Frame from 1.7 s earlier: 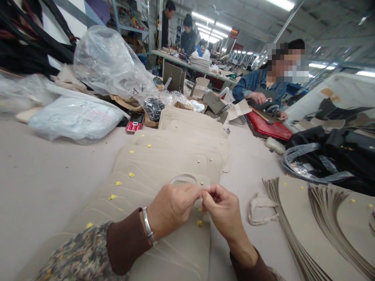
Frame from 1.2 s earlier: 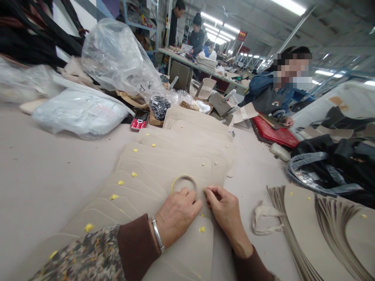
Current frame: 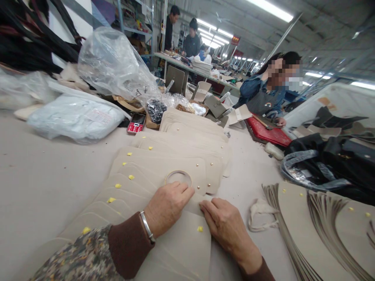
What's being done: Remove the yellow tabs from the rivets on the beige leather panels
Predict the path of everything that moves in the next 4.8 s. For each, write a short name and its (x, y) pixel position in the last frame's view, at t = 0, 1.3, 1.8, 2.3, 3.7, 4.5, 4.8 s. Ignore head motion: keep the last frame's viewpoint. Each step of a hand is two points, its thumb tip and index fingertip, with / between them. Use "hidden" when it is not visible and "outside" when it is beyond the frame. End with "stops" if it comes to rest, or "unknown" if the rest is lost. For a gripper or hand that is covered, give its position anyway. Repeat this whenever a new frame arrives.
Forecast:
roll of yellow tape: (178, 182) (182, 187) (176, 185) (175, 185) (183, 190) (177, 182) (176, 182)
yellow tape tab: hidden (203, 195) (197, 187) (198, 189) hidden (198, 212) (198, 212)
yellow tape tab: hidden hidden hidden hidden (197, 200) (201, 187) (202, 187)
left hand: (187, 196)/(189, 201) (192, 199)/(192, 205) (187, 201)/(187, 204) (186, 200)/(186, 202) (194, 201)/(194, 208) (186, 197)/(187, 200) (185, 197)/(186, 200)
right hand: (205, 208)/(203, 213) (203, 188)/(203, 193) (198, 186)/(196, 191) (201, 188)/(198, 192) (202, 202)/(198, 206) (204, 187)/(201, 189) (206, 189)/(204, 191)

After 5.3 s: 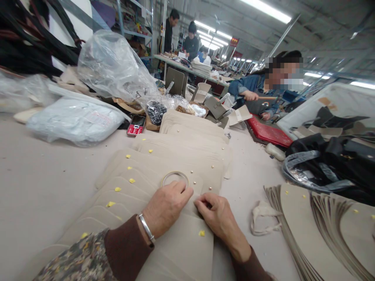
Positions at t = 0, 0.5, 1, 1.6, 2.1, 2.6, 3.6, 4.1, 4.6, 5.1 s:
roll of yellow tape: (175, 183) (170, 177) (167, 184) (172, 192) (177, 196) (169, 194) (168, 194) (175, 195) (177, 194) (170, 184)
yellow tape tab: hidden hidden hidden (185, 201) (194, 199) (191, 209) (188, 209) (191, 217) hidden hidden
yellow tape tab: hidden hidden hidden hidden hidden hidden hidden (189, 202) (192, 202) (194, 189)
left hand: (184, 195)/(186, 199) (177, 190)/(181, 193) (170, 198)/(177, 200) (182, 205)/(189, 196) (185, 209)/(186, 217) (179, 210)/(180, 215) (178, 207)/(180, 212) (187, 204)/(197, 186) (186, 203)/(188, 206) (183, 199)/(183, 204)
right hand: (201, 200)/(198, 208) (198, 205)/(199, 207) (200, 192)/(201, 199) (193, 204)/(187, 208) (195, 197)/(197, 203) (193, 209)/(194, 217) (193, 209)/(191, 216) (196, 204)/(191, 199) (198, 205)/(193, 210) (196, 189)/(196, 194)

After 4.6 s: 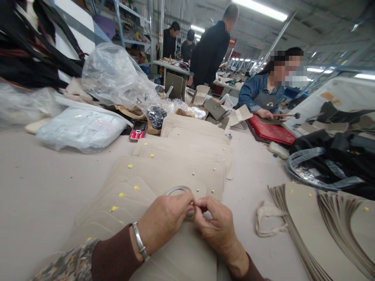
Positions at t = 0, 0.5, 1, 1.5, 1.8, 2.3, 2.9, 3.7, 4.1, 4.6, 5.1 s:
roll of yellow tape: (179, 197) (172, 187) (170, 188) (167, 188) (166, 190) (175, 190) (179, 189) (168, 176) (166, 180) (162, 186) (162, 187)
yellow tape tab: (193, 204) (195, 191) (193, 189) (190, 189) (188, 192) (190, 209) (190, 209) (190, 209) (190, 209) hidden hidden
yellow tape tab: hidden hidden hidden hidden hidden (188, 196) (193, 193) (197, 193) (193, 201) (188, 206) (188, 207)
left hand: (188, 206)/(190, 208) (185, 202)/(185, 206) (181, 201)/(183, 204) (177, 200)/(181, 202) (177, 201)/(180, 206) (185, 197)/(194, 182) (191, 195)/(190, 197) (179, 188)/(180, 190) (176, 190)/(179, 193) (171, 199)/(174, 202) (172, 199)/(173, 203)
right hand: (201, 207)/(195, 212) (198, 191)/(199, 196) (198, 190)/(198, 190) (196, 190)/(194, 194) (195, 193)/(193, 197) (196, 196)/(193, 196) (199, 197)/(193, 200) (195, 195)/(199, 195) (193, 200)/(199, 201) (188, 204)/(193, 210) (190, 205)/(193, 204)

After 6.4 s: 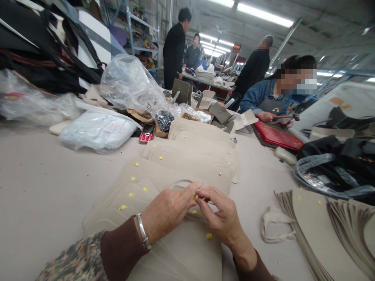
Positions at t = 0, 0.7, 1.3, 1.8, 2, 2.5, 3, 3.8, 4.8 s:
roll of yellow tape: (183, 190) (184, 188) (175, 184) (174, 185) (173, 185) (173, 175) (188, 190) (197, 194) (192, 187)
yellow tape tab: (195, 197) (204, 191) (197, 187) (197, 188) (195, 185) (198, 199) (202, 218) hidden hidden
yellow tape tab: hidden hidden hidden hidden hidden hidden (197, 199) (212, 203) (216, 204)
left hand: (194, 201)/(200, 184) (192, 197)/(192, 203) (184, 197)/(187, 199) (182, 197)/(186, 199) (181, 195)/(185, 197) (179, 187)/(182, 191) (194, 200)/(201, 195) (208, 204)/(208, 209) (200, 202)/(201, 207)
right hand: (202, 200)/(195, 198) (203, 187)/(205, 192) (199, 186)/(199, 188) (201, 187)/(198, 191) (199, 187)/(197, 190) (201, 208)/(200, 214) (215, 205)/(211, 201) (217, 207)/(213, 210) (218, 202)/(217, 208)

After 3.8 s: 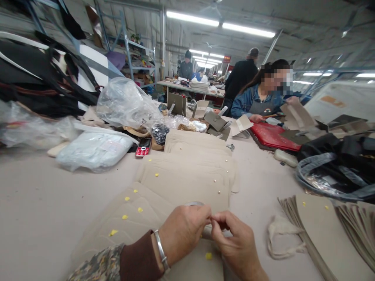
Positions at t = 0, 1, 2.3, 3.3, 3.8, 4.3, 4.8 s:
roll of yellow tape: (194, 209) (189, 202) (202, 209) (189, 195) (183, 197) (181, 199) (194, 203)
yellow tape tab: (210, 219) (217, 218) (217, 236) (217, 236) (217, 236) (217, 236) hidden
yellow tape tab: hidden hidden (216, 215) (221, 206) (218, 205) (216, 205) (212, 224)
left hand: (206, 220)/(206, 226) (199, 218)/(201, 223) (213, 222)/(220, 204) (197, 208)/(199, 212) (188, 210)/(193, 213) (193, 210)/(194, 214) (204, 214)/(211, 204)
right hand: (216, 222)/(211, 227) (218, 217)/(218, 223) (223, 219)/(217, 215) (222, 206)/(222, 211) (221, 205)/(223, 204) (219, 208)/(217, 212) (217, 216)/(212, 212)

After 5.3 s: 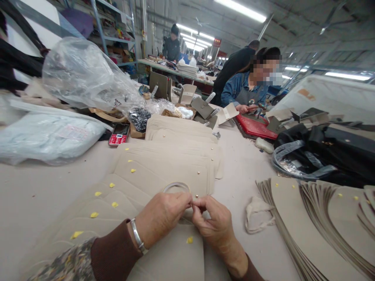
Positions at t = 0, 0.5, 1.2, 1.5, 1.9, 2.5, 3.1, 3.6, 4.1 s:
roll of yellow tape: (176, 194) (165, 177) (161, 181) (161, 181) (167, 181) (176, 192) (172, 186) (169, 187) (167, 188)
yellow tape tab: (192, 203) (197, 196) (196, 197) (196, 197) hidden hidden (193, 211) stops
yellow tape tab: hidden hidden hidden hidden hidden (190, 200) (199, 186) (194, 185) (195, 185)
left hand: (187, 203)/(188, 208) (175, 190)/(177, 194) (170, 193)/(173, 196) (170, 193)/(173, 196) (173, 192)/(179, 194) (188, 202)/(194, 192) (182, 198)/(184, 203) (177, 201)/(180, 203) (175, 199)/(179, 204)
right hand: (198, 207)/(192, 211) (199, 194)/(199, 199) (199, 197)/(199, 193) (200, 199)/(197, 202) (195, 208)/(194, 215) (195, 202)/(189, 206) (200, 186)/(199, 189) (197, 184)/(194, 186) (198, 185)/(197, 188)

